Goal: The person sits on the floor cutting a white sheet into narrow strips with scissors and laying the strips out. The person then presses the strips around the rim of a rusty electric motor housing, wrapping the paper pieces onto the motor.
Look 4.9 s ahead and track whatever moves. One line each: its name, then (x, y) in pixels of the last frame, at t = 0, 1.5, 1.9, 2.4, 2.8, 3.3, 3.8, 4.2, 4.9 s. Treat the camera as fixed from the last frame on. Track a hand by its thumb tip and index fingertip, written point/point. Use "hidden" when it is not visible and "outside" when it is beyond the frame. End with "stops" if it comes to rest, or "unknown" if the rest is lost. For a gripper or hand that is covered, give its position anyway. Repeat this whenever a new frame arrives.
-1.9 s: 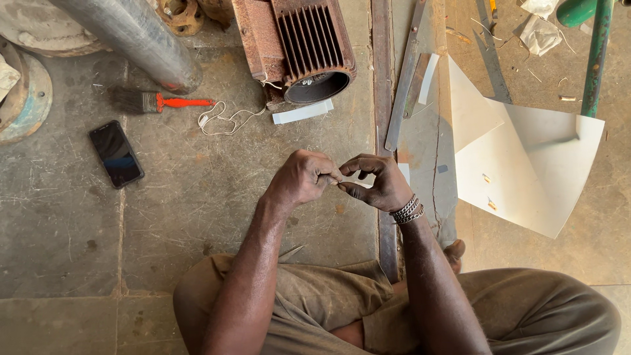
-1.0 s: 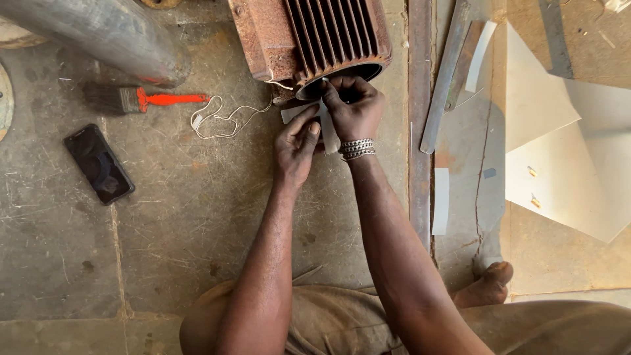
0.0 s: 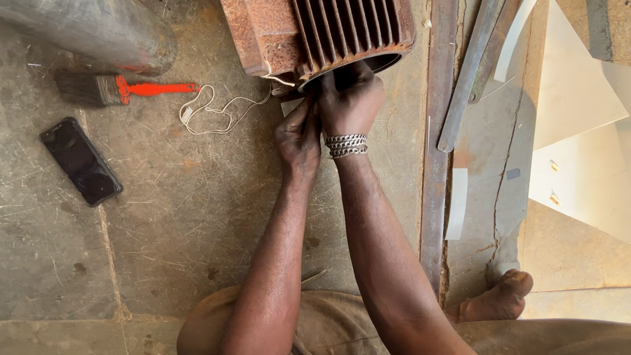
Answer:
flat white paper strip: (293, 106) (293, 106) (293, 106) (293, 106) (293, 106) (293, 106) (293, 106) (293, 106) (333, 101)
rusty electric motor housing: (325, 35) (316, 34) (308, 24) (309, 10) (306, 14) (312, 11) (324, 10) outside outside
left hand: (315, 106)/(315, 88) (288, 104)/(277, 92) (282, 105)/(277, 94) (279, 105)/(275, 92) (277, 106)/(274, 97) (277, 107)/(274, 98) (278, 103)/(273, 93) (280, 102)/(273, 94) (286, 102)/(270, 81)
right hand: (329, 73)/(336, 76) (322, 71)/(334, 83) (318, 74)/(333, 86) (320, 74)/(326, 82) (314, 74)/(327, 84) (321, 82)/(326, 88) (315, 104)/(320, 76) (304, 117)/(313, 71) (322, 142)/(335, 102)

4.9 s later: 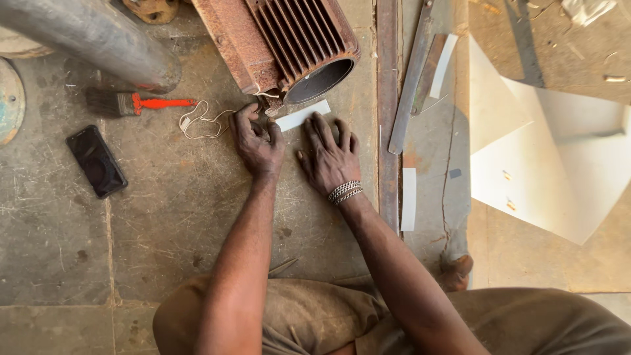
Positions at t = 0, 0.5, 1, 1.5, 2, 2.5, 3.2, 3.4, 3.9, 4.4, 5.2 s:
folded white paper strip: hidden hidden (323, 157) (339, 156) (350, 165) (360, 157) (293, 118) (292, 114) (292, 111) hidden hidden
flat white paper strip: (303, 115) (312, 166) (318, 174) (321, 187) stops
left hand: (270, 119)/(257, 102) (297, 147)/(291, 133) (312, 147)/(308, 139) (333, 146)/(326, 138) (351, 164)/(351, 159) (331, 144)/(332, 130) (298, 134)/(293, 117) (296, 134)/(291, 117) (293, 128)/(292, 113) (294, 126)/(296, 115) (289, 126)/(258, 111)
right hand: (300, 154)/(310, 120) (318, 170)/(323, 150) (333, 154)/(340, 144) (332, 165)/(337, 142) (351, 177)/(351, 155) (347, 139)/(350, 131) (298, 94)/(303, 101) (297, 94)/(303, 100) (298, 92)/(303, 97) (294, 102)/(301, 100) (293, 99)/(302, 103)

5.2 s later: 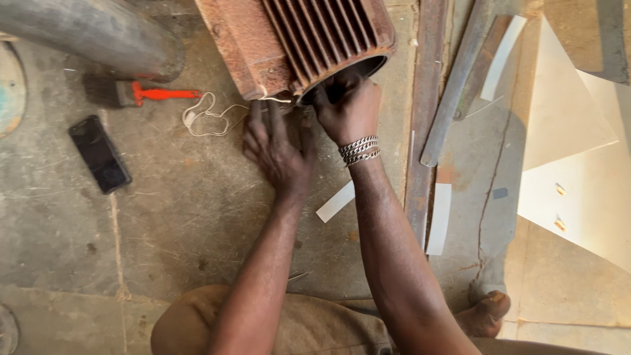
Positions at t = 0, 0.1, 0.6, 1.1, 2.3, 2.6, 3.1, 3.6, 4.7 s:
left hand: (307, 118)/(274, 99) (307, 118)/(279, 99) (303, 119)/(274, 99) (301, 117)/(272, 98) (301, 120)/(268, 93) (301, 118)/(268, 93) (302, 117)/(269, 94) (304, 114)/(269, 91) (280, 102)/(259, 76)
right hand: (314, 87)/(324, 93) (312, 84)/(326, 93) (318, 105)/(324, 106) (313, 102)/(318, 103) (296, 147)/(303, 87) (300, 147)/(304, 88) (306, 144)/(300, 88) (306, 143)/(301, 85) (325, 194)/(319, 173)

